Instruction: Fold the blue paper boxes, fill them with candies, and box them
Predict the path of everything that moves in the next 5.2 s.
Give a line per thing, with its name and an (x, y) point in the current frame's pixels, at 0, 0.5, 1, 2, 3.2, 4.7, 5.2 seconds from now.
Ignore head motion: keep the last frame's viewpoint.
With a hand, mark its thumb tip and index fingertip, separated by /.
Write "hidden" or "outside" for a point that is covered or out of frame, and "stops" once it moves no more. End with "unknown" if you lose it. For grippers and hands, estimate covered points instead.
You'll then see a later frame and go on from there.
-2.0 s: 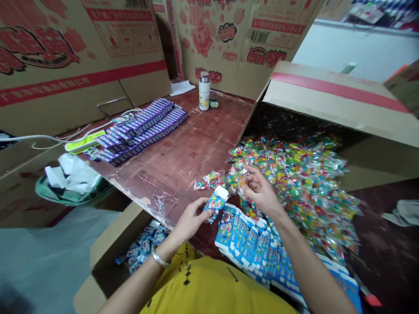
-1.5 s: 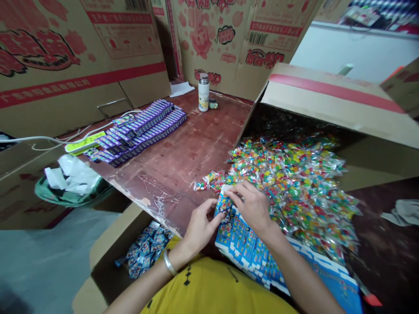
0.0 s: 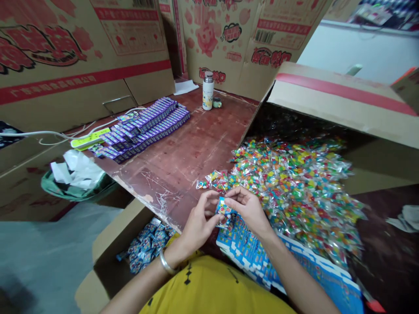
small blue paper box: hidden hidden (226, 226) (228, 210) (227, 216) (212, 197) (224, 205)
left hand: (224, 216)/(220, 197) (218, 218)/(220, 202) (209, 236)/(209, 213) (231, 213)/(236, 213) (229, 215)/(225, 199) (207, 206)/(210, 197) (223, 211)/(226, 197)
right hand: (227, 199)/(229, 199) (232, 203)/(227, 207) (228, 215)/(234, 206) (233, 214)/(238, 212) (231, 202)/(234, 202) (240, 189)/(236, 194) (229, 194)/(222, 188)

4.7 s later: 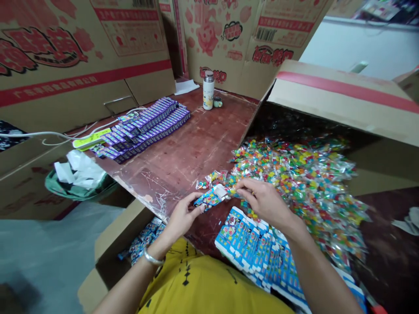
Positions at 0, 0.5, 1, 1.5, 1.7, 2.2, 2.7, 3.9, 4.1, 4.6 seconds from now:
small blue paper box: (211, 198) (223, 206) (227, 212) (225, 211) (226, 212) (190, 222) hidden hidden hidden hidden
small blue paper box: hidden hidden hidden hidden hidden (228, 226) (228, 226) (235, 217) (235, 214) (226, 215)
left hand: (206, 207)/(209, 198) (222, 213)/(225, 198) (229, 215)/(228, 201) (226, 212)/(220, 197) (225, 214)/(223, 193) (191, 222)/(199, 218) (227, 235)/(223, 216) (235, 235)/(229, 210) (238, 227)/(233, 202) (228, 224)/(238, 210)
right hand: (240, 190)/(235, 195) (228, 195)/(221, 189) (231, 202)/(230, 204) (227, 200)/(230, 199) (229, 197)/(231, 201) (239, 198)/(236, 196) (234, 215)/(238, 204) (238, 200)/(242, 206) (244, 198)/(241, 204) (232, 225)/(230, 199)

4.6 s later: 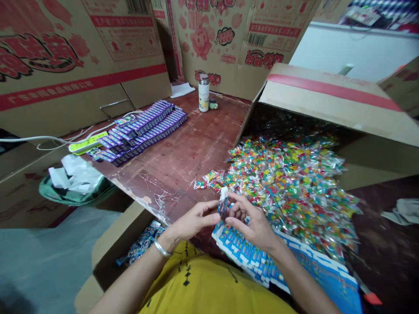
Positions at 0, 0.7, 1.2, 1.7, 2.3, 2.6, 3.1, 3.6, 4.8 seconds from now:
small blue paper box: (223, 209) (219, 215) (221, 218) (228, 206) (227, 214) (226, 214) (224, 216) (222, 211) (233, 206)
left hand: (225, 219)/(235, 206) (220, 219)/(230, 208) (222, 232)/(232, 222) (225, 205)/(220, 190) (227, 210)/(219, 197) (224, 212)/(220, 199) (224, 213)/(226, 201) (218, 206)/(210, 201) (231, 215)/(231, 205)
right hand: (229, 220)/(227, 196) (228, 219)/(223, 203) (231, 235)/(223, 221) (233, 202)/(236, 190) (232, 199)/(233, 195) (227, 201)/(230, 200) (228, 205)/(229, 207) (258, 187)/(263, 187) (241, 193)/(240, 197)

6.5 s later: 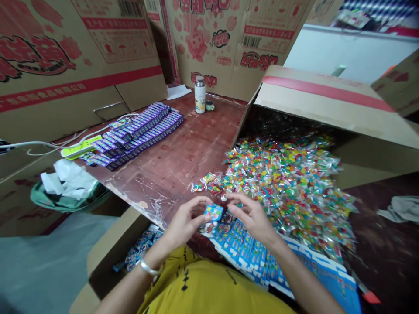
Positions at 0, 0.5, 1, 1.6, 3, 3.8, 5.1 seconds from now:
small blue paper box: hidden (224, 226) (230, 213) (224, 212) (224, 220) (213, 203) (230, 211)
left hand: (211, 217)/(213, 207) (213, 238)/(211, 222) (233, 227)/(227, 203) (226, 216)/(233, 213) (224, 219)/(223, 198) (209, 209)/(206, 197) (228, 219)/(227, 214)
right hand: (233, 206)/(228, 198) (228, 218)/(236, 207) (238, 201)/(239, 208) (233, 210)/(237, 208) (228, 202)/(232, 207) (261, 201)/(255, 195) (239, 202)/(235, 196)

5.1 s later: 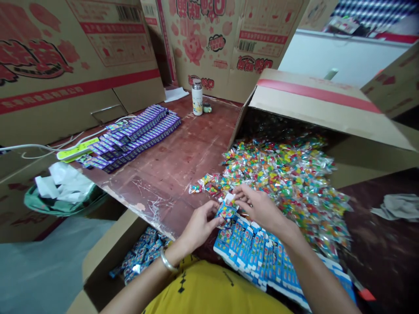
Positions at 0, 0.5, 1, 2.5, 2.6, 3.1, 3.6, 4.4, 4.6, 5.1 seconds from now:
small blue paper box: hidden hidden hidden hidden hidden (226, 229) (226, 229) (226, 229) (233, 223) (232, 224)
left hand: (225, 219)/(224, 214) (230, 216)/(225, 193) (230, 219)/(221, 201) (185, 251)/(182, 232) (208, 250)/(203, 230) (227, 257)/(223, 228) (226, 255)/(223, 220) (225, 252)/(225, 215) (235, 250)/(228, 212) (238, 243)/(245, 225)
right hand: (236, 202)/(231, 196) (237, 204)/(233, 195) (231, 203)/(233, 205) (248, 211)/(243, 209) (250, 212)/(245, 209) (236, 215)/(235, 213) (231, 216)/(232, 213) (236, 215)/(232, 213) (242, 210)/(242, 215) (237, 231)/(237, 223)

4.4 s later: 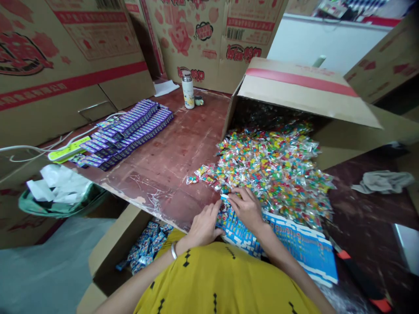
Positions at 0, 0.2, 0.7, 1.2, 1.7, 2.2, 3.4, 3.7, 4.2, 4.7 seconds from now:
small blue paper box: (224, 214) (229, 208) (228, 208) (226, 200) (226, 210) (225, 210) (215, 196) (224, 201) (224, 200) (223, 204)
left hand: (223, 233)/(221, 201) (231, 230)/(224, 198) (232, 220)/(239, 206) (230, 201)/(224, 186) (230, 209)/(226, 195) (227, 212)/(225, 194) (215, 200)/(215, 194) (224, 204)/(223, 197) (225, 200)/(222, 186) (225, 202)/(218, 189)
right hand: (231, 199)/(228, 198) (236, 194)/(236, 199) (232, 211)/(232, 205) (235, 194)/(237, 186) (233, 196)/(234, 196) (229, 194)/(232, 197) (240, 180)/(240, 186) (228, 186)/(228, 189) (229, 192)/(228, 179) (228, 190)/(229, 186)

